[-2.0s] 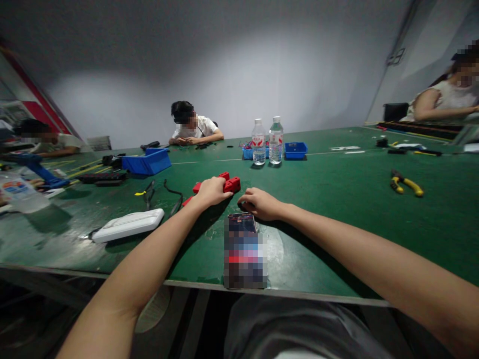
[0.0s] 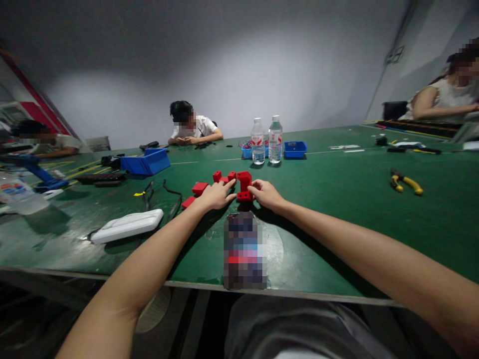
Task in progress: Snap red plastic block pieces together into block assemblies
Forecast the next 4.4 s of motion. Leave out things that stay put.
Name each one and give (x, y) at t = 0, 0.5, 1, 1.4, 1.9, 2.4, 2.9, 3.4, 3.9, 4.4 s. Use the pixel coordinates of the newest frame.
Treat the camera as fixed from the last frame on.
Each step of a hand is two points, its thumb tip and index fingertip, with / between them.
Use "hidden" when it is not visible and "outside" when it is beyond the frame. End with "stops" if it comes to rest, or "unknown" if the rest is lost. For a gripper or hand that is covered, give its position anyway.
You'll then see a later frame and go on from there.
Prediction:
left hand: (236, 195)/(235, 180) (244, 194)/(246, 193) (242, 195)/(244, 194) (240, 195)/(245, 193) (238, 195)/(242, 194) (237, 194)/(242, 194) (239, 194)/(242, 194) (245, 190)/(241, 195) (237, 182)/(233, 188) (210, 192)/(207, 189)
right hand: (248, 188)/(248, 190) (246, 191)/(241, 190) (244, 194)/(235, 189) (244, 194)/(235, 190) (244, 194)/(235, 190) (244, 195)/(235, 190) (244, 194)/(235, 190) (243, 186)/(237, 195) (241, 196)/(244, 191) (244, 201)/(248, 198)

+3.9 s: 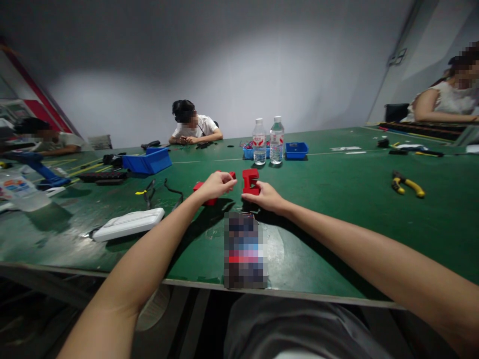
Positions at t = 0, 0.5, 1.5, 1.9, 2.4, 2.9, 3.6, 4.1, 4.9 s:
red U-shaped plastic bracket: (250, 183) (245, 187) (241, 199) (241, 200) (237, 194) stops
flat square red plastic block: (198, 186) (205, 186) (234, 183) (251, 183) (254, 179) (252, 186) (256, 183) (251, 184) (255, 187)
left hand: (238, 182)/(234, 188) (212, 191)/(208, 189) (237, 167)/(240, 175) (248, 177)/(248, 178) (245, 194)/(239, 182) (244, 195)/(239, 182) (249, 197)/(244, 182) stops
right hand: (242, 196)/(245, 191) (245, 201)/(249, 198) (240, 193)/(241, 182) (248, 190)/(245, 184) (251, 183)/(252, 185) (252, 176)/(254, 188) (260, 174)/(256, 179) (254, 175)/(253, 180) (252, 180)/(254, 183)

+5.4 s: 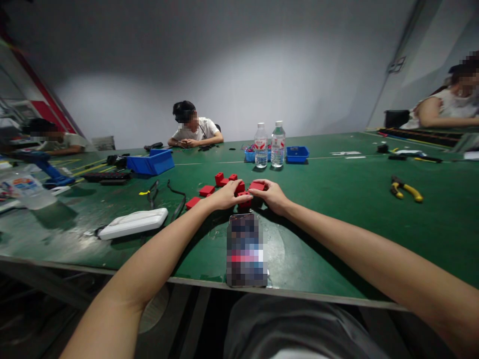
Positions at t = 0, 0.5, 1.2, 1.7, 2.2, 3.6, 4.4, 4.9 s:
flat square red plastic block: (257, 186) (257, 186) (259, 187) (259, 185) (255, 185) (249, 183) stops
left hand: (251, 197)/(245, 182) (251, 197)/(244, 183) (249, 207)/(242, 186) (245, 203)/(242, 175) unknown
right hand: (249, 191)/(253, 182) (251, 187)/(255, 180) (254, 193)/(258, 186) (251, 185)/(257, 185) (255, 178)/(255, 182) (249, 191)/(246, 173) (247, 192)/(241, 175) (250, 192)/(247, 171)

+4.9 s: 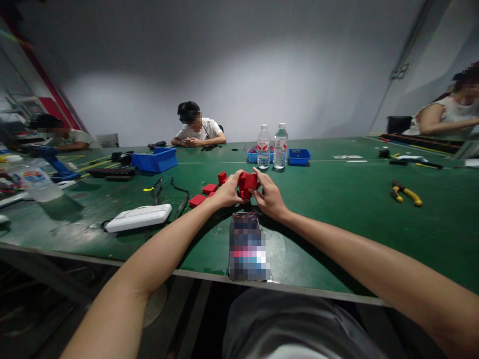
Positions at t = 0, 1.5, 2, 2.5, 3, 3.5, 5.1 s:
right hand: (253, 190)/(250, 170) (252, 191)/(247, 173) (253, 189)/(248, 172) (254, 189)/(247, 172) (254, 189)/(248, 172) (253, 190)/(246, 174) (249, 191)/(247, 190)

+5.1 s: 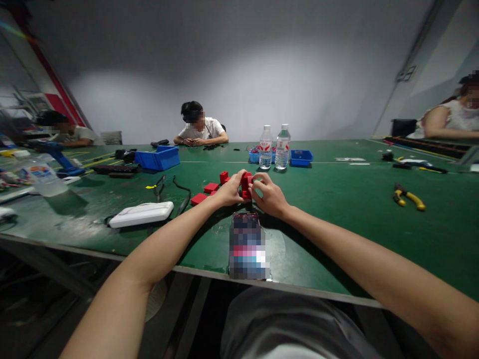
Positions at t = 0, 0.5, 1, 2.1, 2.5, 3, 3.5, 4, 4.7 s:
flat square red plastic block: (211, 187) (211, 187) hidden (252, 177) (256, 180) (253, 184) (258, 182) (264, 181) (262, 183)
left hand: (250, 201)/(249, 173) (252, 204)/(255, 176) (232, 197)/(230, 184) (257, 180)/(251, 170) (258, 186)/(256, 175) (252, 199)/(249, 170) (251, 205)/(249, 178) stops
right hand: (251, 190)/(249, 190) (252, 185)/(247, 185) (251, 183)/(247, 187) (252, 189)/(251, 174) (255, 185)/(247, 188) (256, 180)/(245, 186) (256, 179)/(254, 190) (261, 176)/(262, 178) (260, 179)/(259, 180)

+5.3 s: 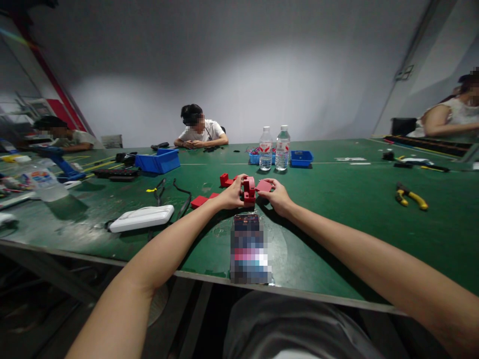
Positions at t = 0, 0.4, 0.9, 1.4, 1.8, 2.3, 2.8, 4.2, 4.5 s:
right hand: (258, 193)/(263, 181) (259, 186)/(265, 181) (261, 195)/(261, 188) (260, 189)/(266, 182) (257, 186)/(262, 183) (255, 189)/(259, 184) (262, 189)/(258, 181) (259, 182)/(255, 173) (256, 187)/(252, 177)

